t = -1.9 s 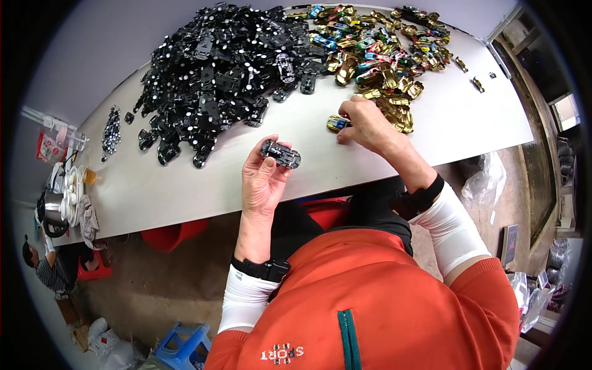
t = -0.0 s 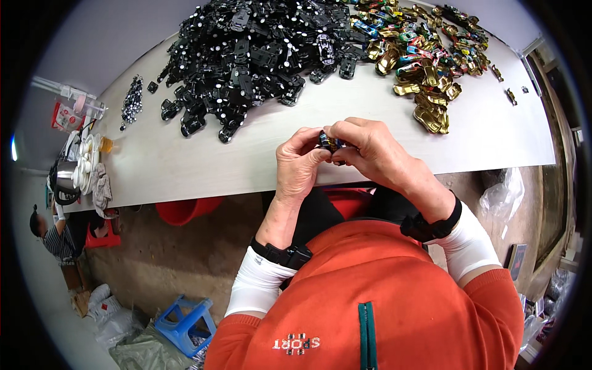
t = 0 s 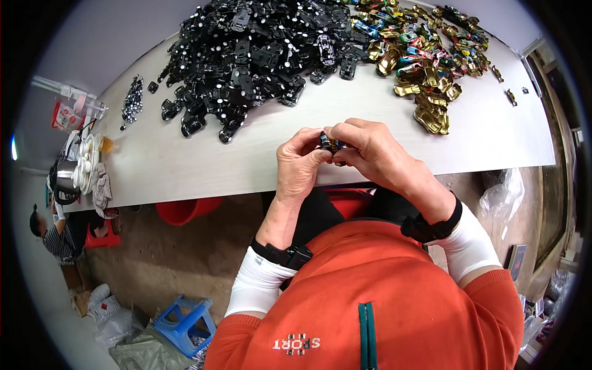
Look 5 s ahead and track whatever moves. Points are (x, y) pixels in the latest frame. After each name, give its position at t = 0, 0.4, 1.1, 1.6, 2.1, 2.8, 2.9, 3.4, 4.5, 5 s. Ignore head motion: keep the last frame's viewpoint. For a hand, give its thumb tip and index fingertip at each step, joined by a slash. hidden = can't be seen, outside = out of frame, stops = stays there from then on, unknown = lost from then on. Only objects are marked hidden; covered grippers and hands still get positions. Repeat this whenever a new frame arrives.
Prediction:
black toy car chassis: (326, 142) (331, 141) (325, 136) (329, 138) (334, 137) (331, 149) (337, 151) (339, 155) (336, 189) hidden
small black-handled screwdriver: hidden (360, 143) (356, 145) (354, 146) (357, 148) (361, 151) (362, 156) hidden (453, 134) hidden
left hand: (330, 151)/(325, 129) (338, 149)/(332, 131) (317, 126)/(321, 126) (322, 127)/(327, 128) (335, 129)/(331, 127) (339, 157)/(341, 146) (342, 161)/(347, 150) (345, 163)/(352, 155) (343, 193)/(340, 193) (352, 215)/(354, 200)
right hand: (338, 155)/(335, 140) (338, 156)/(334, 137) (369, 136)/(367, 136) (354, 148)/(348, 146) (351, 144)/(349, 143) (365, 151)/(350, 148) (364, 156)/(351, 154) (359, 156)/(356, 159) (454, 113)/(449, 110) (429, 126)/(431, 126)

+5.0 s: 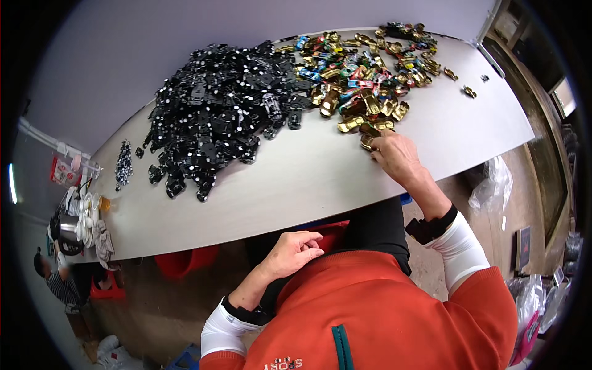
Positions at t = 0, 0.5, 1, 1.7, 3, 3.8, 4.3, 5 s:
black toy car chassis: (295, 118) (295, 118) (295, 118) (295, 118) (288, 167) (284, 174) (288, 180) (288, 181)
red and white car shell: hidden (317, 145) (317, 165) (303, 151) (341, 159) (307, 169) (307, 169) (296, 179)
gold car shell: hidden hidden (317, 140) (369, 137) stops
left hand: (318, 249)/(319, 235) (326, 149)/(325, 144) (313, 166)/(315, 153) (295, 154)/(295, 146) (286, 178)/(278, 162) (287, 180)/(282, 164) (287, 184)/(284, 167) (299, 190)/(293, 171)
right hand: (376, 151)/(378, 150) (331, 150)/(331, 152) (325, 151)/(326, 153) (329, 153)/(335, 146) (342, 164)/(344, 148) (311, 168)/(306, 168) (310, 177)/(307, 169) (307, 188)/(290, 168)

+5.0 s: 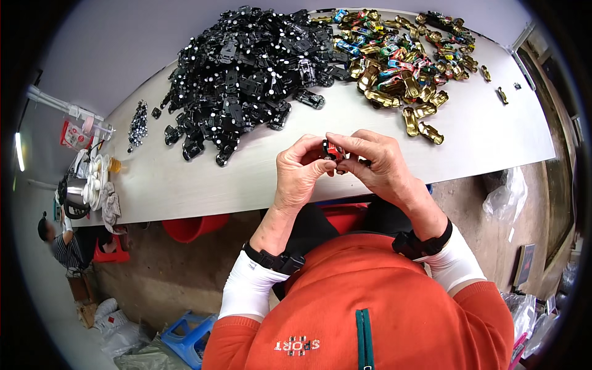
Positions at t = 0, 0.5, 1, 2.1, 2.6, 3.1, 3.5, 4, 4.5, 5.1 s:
black toy car chassis: (328, 151) (341, 155) (345, 154) (324, 160) (327, 162) (323, 148) (322, 148) (323, 173) (324, 171) (329, 167)
red and white car shell: (334, 151) (347, 155) (348, 153) (338, 157) (338, 152) (338, 146) (335, 155) (331, 166) hidden hidden
small black-handled screwdriver: (364, 162) (374, 169) hidden (346, 159) (346, 164) (344, 155) (345, 155) (348, 177) hidden hidden
left hand: (335, 163)/(331, 142) (347, 164)/(344, 146) (351, 161)/(350, 141) (318, 159)/(323, 151) (324, 161)/(325, 154) (322, 146)/(320, 145) (322, 144)/(320, 139) (322, 176)/(328, 167) (325, 175)/(331, 166) (330, 170)/(335, 161)
right hand: (344, 162)/(331, 137) (351, 171)/(344, 147) (356, 169)/(348, 139) (347, 159)/(336, 158) (347, 164)/(346, 165) (346, 157)/(340, 155) (349, 154)/(344, 155) (344, 173)/(337, 175) (340, 169)/(338, 172) (346, 163)/(342, 166)

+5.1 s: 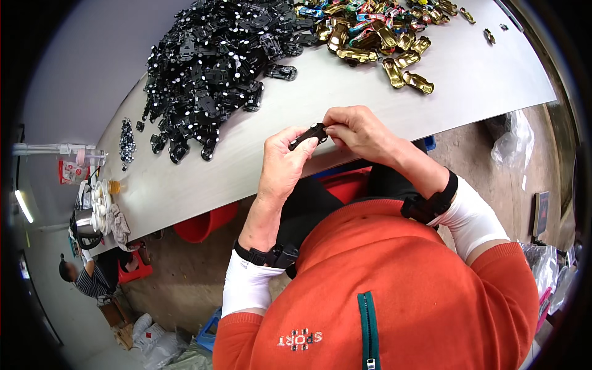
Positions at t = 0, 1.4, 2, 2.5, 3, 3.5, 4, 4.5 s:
black toy car chassis: (280, 72) (288, 73) (295, 100) (304, 120) (290, 112) (288, 117) (295, 120) (290, 120)
purple multicolored car shell: hidden (367, 111) (364, 99) (320, 104) (307, 107) (321, 105) (312, 105) (301, 118)
left hand: (315, 140)/(319, 130) (284, 79)/(282, 72) (294, 110)/(288, 96) (311, 125)/(305, 107) (290, 118)/(286, 100) (278, 120)/(283, 101) (294, 123)/(296, 104) (298, 129)/(297, 105)
right hand: (331, 129)/(327, 133) (372, 100)/(373, 99) (372, 105)/(362, 82) (328, 115)/(320, 111) (315, 119)/(308, 107) (321, 117)/(316, 105) (317, 123)/(316, 107) (316, 136)/(299, 101)

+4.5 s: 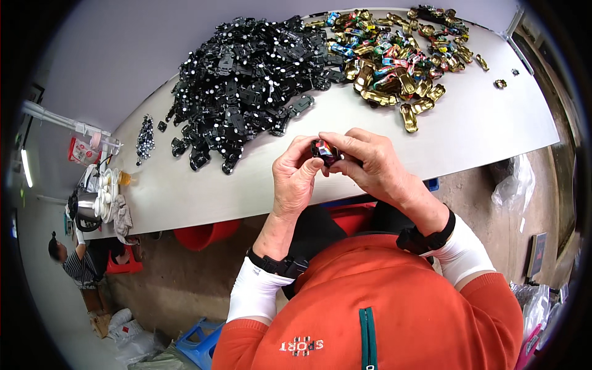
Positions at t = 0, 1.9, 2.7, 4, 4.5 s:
black toy car chassis: (318, 152) (326, 154) (327, 150) (325, 153) (327, 163)
left hand: (322, 160)/(322, 138) (336, 164)/(332, 137) (336, 167)/(324, 142) (333, 171)/(325, 142) (337, 180)/(329, 150)
right hand: (336, 168)/(327, 136) (346, 162)/(328, 139) (343, 160)/(333, 134) (343, 168)/(338, 137) (345, 173)/(332, 144)

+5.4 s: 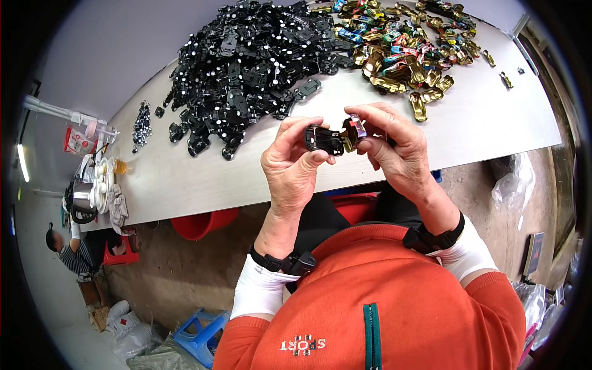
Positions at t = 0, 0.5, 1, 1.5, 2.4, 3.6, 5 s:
black toy car chassis: (324, 141) (338, 143) (332, 144) (331, 145) (330, 132) (334, 142) (340, 156)
purple multicolored car shell: (353, 131) (349, 135) (336, 142) (335, 143) (330, 136) hidden (341, 152)
small black-handled screwdriver: (388, 140) hidden hidden hidden (367, 135) (369, 156) (369, 157)
left hand: (331, 156)/(320, 119) (347, 159)/(331, 124) (346, 161)/(328, 127) (344, 160)/(336, 130) (334, 145)/(327, 132) (334, 137)/(334, 137) (341, 158)/(343, 141)
right hand: (362, 142)/(350, 111) (359, 147)/(345, 117) (353, 152)/(336, 124) (349, 155)/(335, 119) (347, 140)/(345, 127) (358, 143)/(353, 147) (349, 163)/(351, 148)

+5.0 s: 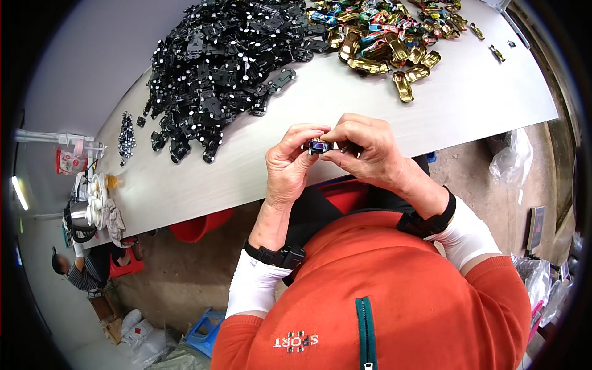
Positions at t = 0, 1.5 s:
right hand: (328, 156)/(328, 141) (334, 143)/(334, 143)

